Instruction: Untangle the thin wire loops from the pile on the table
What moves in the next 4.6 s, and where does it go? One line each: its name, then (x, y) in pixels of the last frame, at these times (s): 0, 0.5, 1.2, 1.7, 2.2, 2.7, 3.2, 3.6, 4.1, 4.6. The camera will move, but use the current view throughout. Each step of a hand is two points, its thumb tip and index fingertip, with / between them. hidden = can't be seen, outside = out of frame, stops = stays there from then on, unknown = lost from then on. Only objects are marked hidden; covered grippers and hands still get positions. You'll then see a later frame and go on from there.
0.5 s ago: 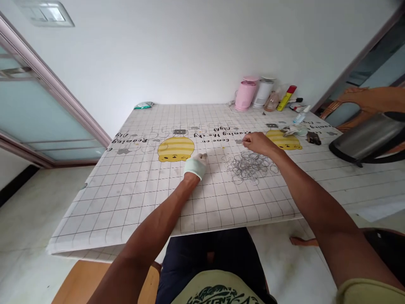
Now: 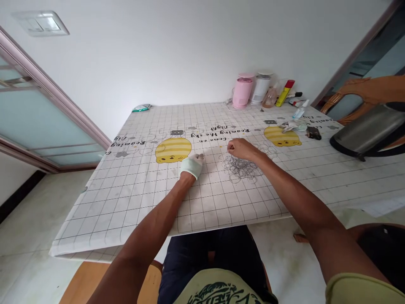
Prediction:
thin wire loop: (227, 151) (221, 152) (212, 155) (211, 153) (208, 154) stops
left hand: (201, 155)/(202, 162) (201, 155)/(204, 162) (203, 150)/(206, 153) (196, 148)/(200, 146) (201, 151)/(204, 150) (205, 157)/(208, 156) (203, 154)/(205, 152) (204, 155)/(207, 153) (208, 164)/(212, 158) (204, 154)/(205, 150)
right hand: (230, 152)/(231, 153) (222, 151)/(225, 153) (214, 149)/(217, 152) (213, 151)/(217, 158) (211, 153)/(215, 161) (210, 157)/(212, 160) (215, 149)/(211, 150) (210, 155)/(213, 161) (209, 155)/(212, 162) (209, 156)/(208, 151)

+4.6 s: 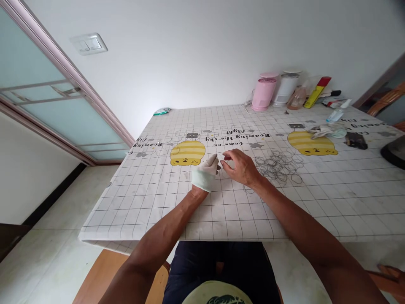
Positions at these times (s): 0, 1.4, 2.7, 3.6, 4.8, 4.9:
left hand: (217, 159)/(218, 155) (220, 160)/(225, 158) (219, 163)/(223, 167) (220, 168)/(223, 174) (216, 159)/(220, 160) (217, 160)/(221, 161)
right hand: (222, 162)/(222, 157) (224, 159)/(218, 158) (223, 161)/(221, 164) (222, 166)/(220, 170) (221, 163)/(221, 165) (219, 165)/(220, 166)

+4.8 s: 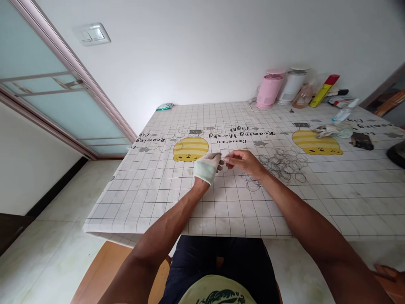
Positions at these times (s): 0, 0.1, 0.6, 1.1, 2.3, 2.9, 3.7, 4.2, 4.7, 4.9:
thin wire loop: (223, 160) (222, 159) (226, 158) (228, 159) (228, 159) (231, 158) (227, 154) (221, 156) (228, 155) (226, 158)
left hand: (220, 156)/(223, 156) (221, 157)/(224, 157) (227, 160)/(228, 167) (226, 165)/(228, 172) (230, 163)/(229, 171) (231, 162)/(233, 169) (221, 155)/(225, 162) (212, 150)/(216, 155) (213, 145)/(220, 156) (214, 149)/(220, 158)
right hand: (225, 159)/(224, 161) (223, 161)/(224, 162) (225, 155)/(224, 156) (227, 155)/(227, 159) (229, 156)/(227, 159) (230, 153)/(230, 159) (235, 147)/(231, 151) (227, 157)/(228, 158) (233, 154)/(233, 155) (231, 158)/(231, 158)

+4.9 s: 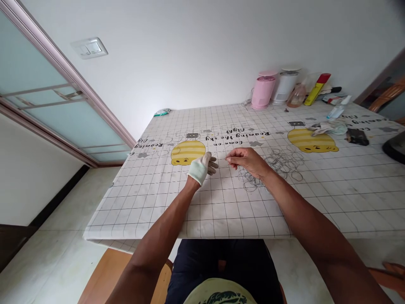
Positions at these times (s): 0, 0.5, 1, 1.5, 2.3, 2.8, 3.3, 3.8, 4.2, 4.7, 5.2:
thin wire loop: (222, 160) (222, 163) (225, 158) (223, 160) (220, 169) (222, 164) (226, 159) (226, 156) (230, 153) (225, 155) (228, 154)
left hand: (210, 152)/(217, 161) (211, 151)/(217, 162) (223, 162)/(224, 164) (215, 155)/(215, 150) (215, 167)/(219, 163) (212, 156)/(216, 158) (226, 169)/(225, 175) (221, 158)/(223, 159) unknown
right hand: (227, 159)/(227, 160) (226, 164)/(225, 164) (228, 155)/(227, 158) (225, 161)/(228, 165) (225, 171)/(226, 176) (226, 164)/(228, 169) (229, 156)/(230, 161) (230, 153)/(231, 157) (231, 150)/(233, 155) (228, 154)/(230, 159) (231, 151)/(233, 157)

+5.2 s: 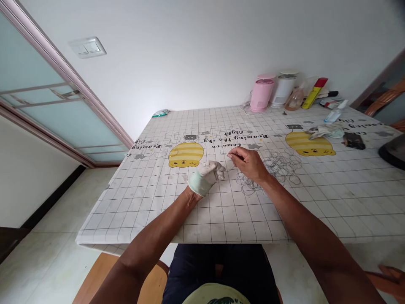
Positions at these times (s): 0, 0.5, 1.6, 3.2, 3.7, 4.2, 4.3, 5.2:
thin wire loop: (226, 157) (228, 155) (223, 160) (220, 163) (220, 162) (221, 160) stops
left hand: (216, 164)/(214, 169) (212, 156)/(220, 160) (218, 159)/(220, 166) unknown
right hand: (229, 155)/(231, 160) (231, 153)/(232, 158) (228, 159)/(227, 162) (222, 161)/(224, 171) (217, 161)/(219, 171) (221, 159)/(222, 166) (223, 157)/(225, 164) (225, 158)/(224, 163)

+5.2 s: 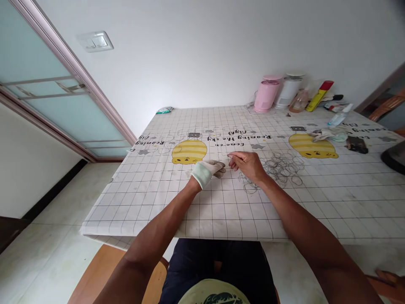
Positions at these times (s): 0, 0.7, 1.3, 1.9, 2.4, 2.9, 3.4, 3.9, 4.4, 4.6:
thin wire loop: (227, 157) (227, 157) (228, 157) (196, 149) (188, 142) (187, 142) hidden hidden hidden hidden
left hand: (225, 164)/(225, 166) (221, 164)/(216, 167) (206, 151)/(213, 161) (234, 176)/(231, 178) (232, 180)/(234, 177) (234, 180)/(235, 177) (230, 178)/(231, 179) (226, 169)/(224, 177) stops
right hand: (230, 156)/(228, 161) (230, 156)/(231, 163) (231, 156)/(231, 163) (198, 151)/(200, 152) (190, 144)/(191, 145) (188, 144)/(190, 145) (224, 140)/(225, 144) (267, 163)/(267, 165) (263, 176)/(267, 181) (275, 167)/(278, 171)

